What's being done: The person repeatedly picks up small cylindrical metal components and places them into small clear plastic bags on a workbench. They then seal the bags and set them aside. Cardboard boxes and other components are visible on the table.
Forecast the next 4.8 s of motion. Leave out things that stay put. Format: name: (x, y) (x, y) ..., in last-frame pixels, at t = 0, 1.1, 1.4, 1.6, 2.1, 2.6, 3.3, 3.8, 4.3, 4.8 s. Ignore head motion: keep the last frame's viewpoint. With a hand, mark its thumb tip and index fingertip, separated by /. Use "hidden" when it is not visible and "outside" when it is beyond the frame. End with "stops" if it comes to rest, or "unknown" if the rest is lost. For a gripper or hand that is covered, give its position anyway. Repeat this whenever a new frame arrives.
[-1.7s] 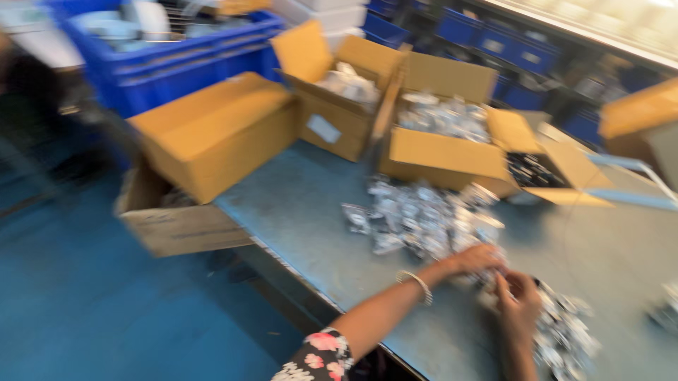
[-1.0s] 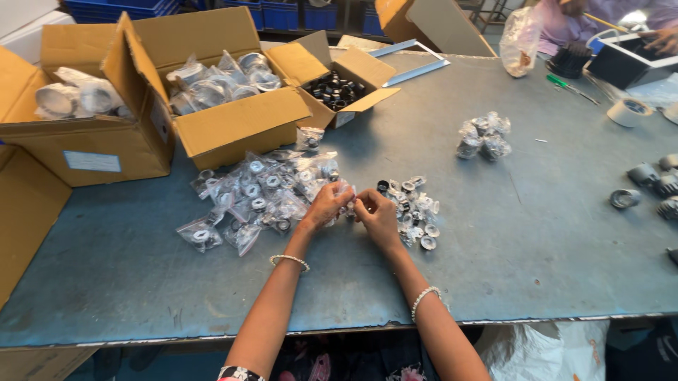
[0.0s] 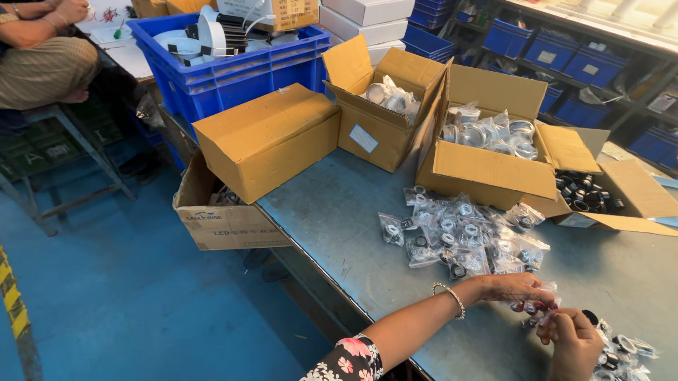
bunch of empty clear plastic bags: (543, 289) (545, 290) (542, 281) (538, 275) (533, 274) (524, 273) (528, 281) stops
small clear bag of ring parts: (538, 314) (545, 311) (545, 305) (550, 294) (556, 302) (585, 316) (587, 307) (584, 307) (586, 310) (588, 318)
left hand: (555, 301)/(544, 312) (548, 305)/(540, 288) (542, 299)/(533, 283) (543, 291)/(538, 278) (543, 289)/(541, 284) (547, 285)/(536, 286) (549, 295)/(545, 293) stops
right hand: (559, 314)/(550, 318) (553, 305)/(557, 312) (560, 305)/(565, 314) (570, 301)/(566, 303) (586, 308)/(583, 304) (609, 311)/(611, 308) (599, 312)/(600, 308) (593, 316)/(592, 310) (595, 319)/(602, 322) (610, 323)/(596, 316)

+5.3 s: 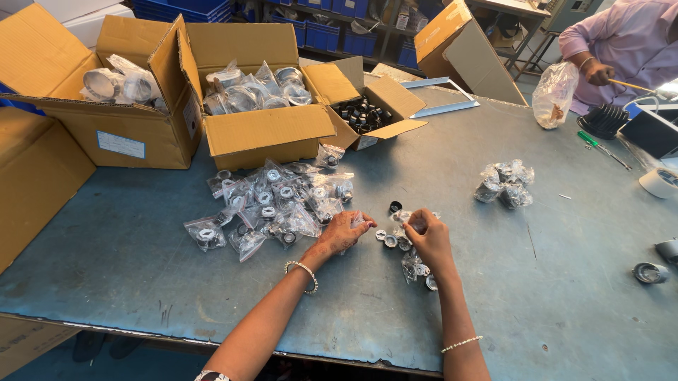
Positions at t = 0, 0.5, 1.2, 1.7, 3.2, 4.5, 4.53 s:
bunch of empty clear plastic bags: (358, 220) (357, 221) (357, 220) (359, 210) (370, 220) (374, 228) (375, 228)
small clear bag of ring parts: (403, 219) (408, 218) (415, 219) (372, 225) hidden hidden hidden
small clear bag of ring parts: hidden hidden hidden hidden (406, 227) (394, 240) (395, 240)
left hand: (371, 223)/(373, 225) (372, 224)/(373, 225) (372, 223)/(374, 224) (372, 205)/(376, 210) (391, 230)/(395, 230) (392, 242)/(381, 241) (392, 243)/(381, 242)
right hand: (404, 225)/(410, 223) (411, 221)/(410, 217) (421, 228)/(413, 205) (388, 234)/(383, 228) (411, 216)/(408, 218) (399, 236)/(397, 238) (400, 237)/(397, 238)

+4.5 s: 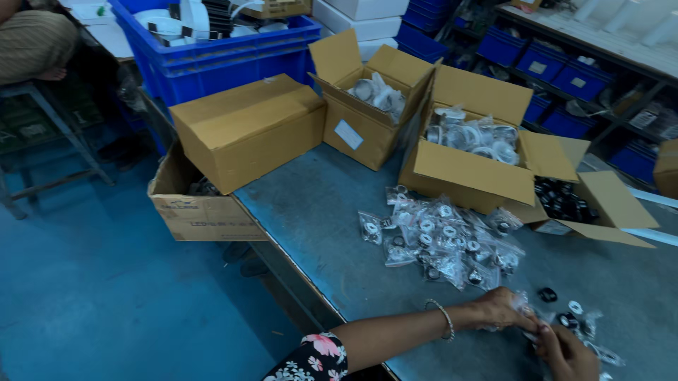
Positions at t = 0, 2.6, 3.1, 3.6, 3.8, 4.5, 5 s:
bunch of empty clear plastic bags: (520, 303) (528, 297) (521, 288) (529, 299) (533, 309) (528, 314) (513, 293)
small clear bag of ring parts: (538, 329) (545, 311) (544, 315) (565, 322) (573, 326) (570, 336) (598, 335)
left hand: (536, 330)/(519, 321) (534, 311)/(525, 305) (543, 309)/(522, 307) (551, 325)/(551, 324) (553, 334)/(559, 330) (549, 331)/(552, 331) (537, 311)/(525, 308)
right hand: (546, 330)/(540, 330) (546, 304)/(540, 311) unknown

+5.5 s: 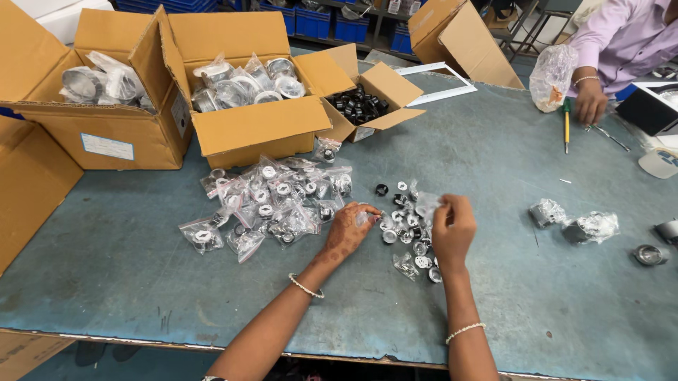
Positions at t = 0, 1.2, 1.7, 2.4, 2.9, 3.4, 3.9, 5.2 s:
small clear bag of ring parts: (325, 212) hidden (383, 204) (385, 207) (383, 216) (377, 216) (377, 221) (388, 205)
left hand: (379, 219)/(378, 213) (357, 215)/(344, 200) (375, 210)/(375, 208) (374, 214)/(375, 215) (380, 220)/(380, 220) (379, 227)/(376, 226) (379, 221)/(379, 225) (376, 210)/(370, 206)
right hand: (445, 202)/(442, 200) (390, 220)/(386, 213) (395, 211)/(397, 190) (396, 213)/(404, 202) (391, 216)/(389, 226) (385, 220)/(383, 231) (389, 219)/(386, 234) (408, 206)/(402, 208)

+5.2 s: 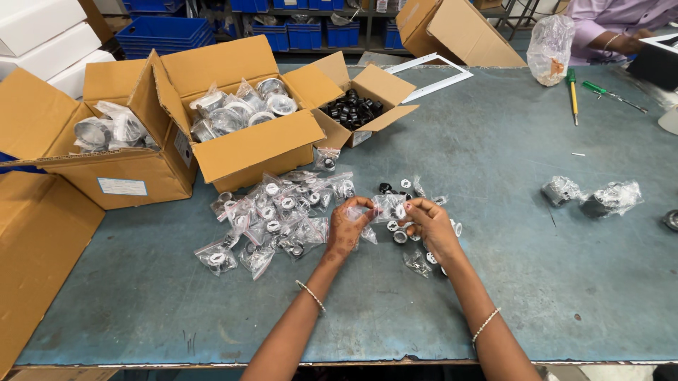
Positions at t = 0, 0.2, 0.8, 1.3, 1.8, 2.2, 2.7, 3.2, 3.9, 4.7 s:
bunch of empty clear plastic bags: (357, 216) (355, 215) (357, 216) (361, 220) (361, 220) (319, 209) (330, 212) (347, 211) (354, 221) (365, 226)
small clear bag of ring parts: (390, 207) (390, 208) (395, 208) (414, 202) (378, 217) hidden hidden hidden hidden hidden
small clear bag of ring parts: (312, 230) (312, 230) (312, 230) (312, 230) (312, 230) (322, 230) (332, 230) (382, 217) (389, 227) (378, 216)
left hand: (377, 214)/(371, 210) (379, 214)/(374, 208) (375, 216)/(371, 211) (376, 220)/(375, 212) (377, 209)/(378, 207) (325, 208)/(318, 206) (339, 216)/(333, 216) (371, 208)/(373, 207) (373, 230)/(376, 227) (382, 237)/(378, 237)
right hand: (409, 207)/(403, 209) (409, 207)/(405, 210) (417, 204)/(415, 206) (423, 201)/(427, 199) (388, 222)/(384, 215) (390, 217)/(390, 212) (383, 227)/(382, 221) (395, 216)/(392, 211) (394, 219)/(393, 219) (385, 227)/(381, 230)

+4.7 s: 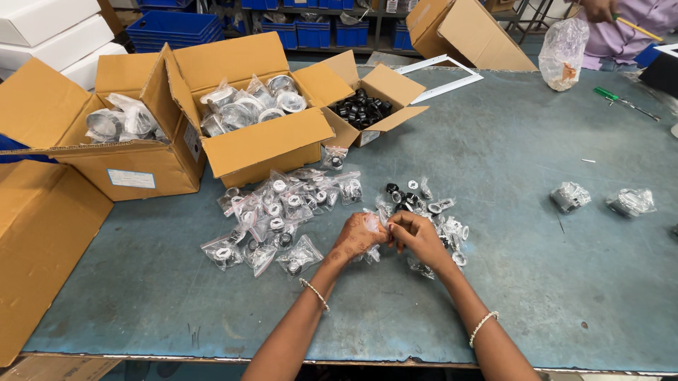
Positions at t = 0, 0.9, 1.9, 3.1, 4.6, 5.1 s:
bunch of empty clear plastic bags: (371, 225) (371, 224) (361, 218) (361, 215) (363, 217) (372, 226)
small clear bag of ring parts: (385, 215) (388, 212) (398, 210) (413, 202) (411, 203) (385, 224)
left hand: (387, 237)/(383, 236) (382, 218)/(372, 217) (383, 219)/(384, 216) (383, 215)/(384, 209) (385, 213)/(387, 212) (361, 197)/(381, 205)
right hand: (391, 226)/(387, 229) (397, 229)/(400, 229) (415, 207)/(418, 208) (429, 198)/(428, 200) (424, 204)/(417, 197) (386, 231)/(384, 219)

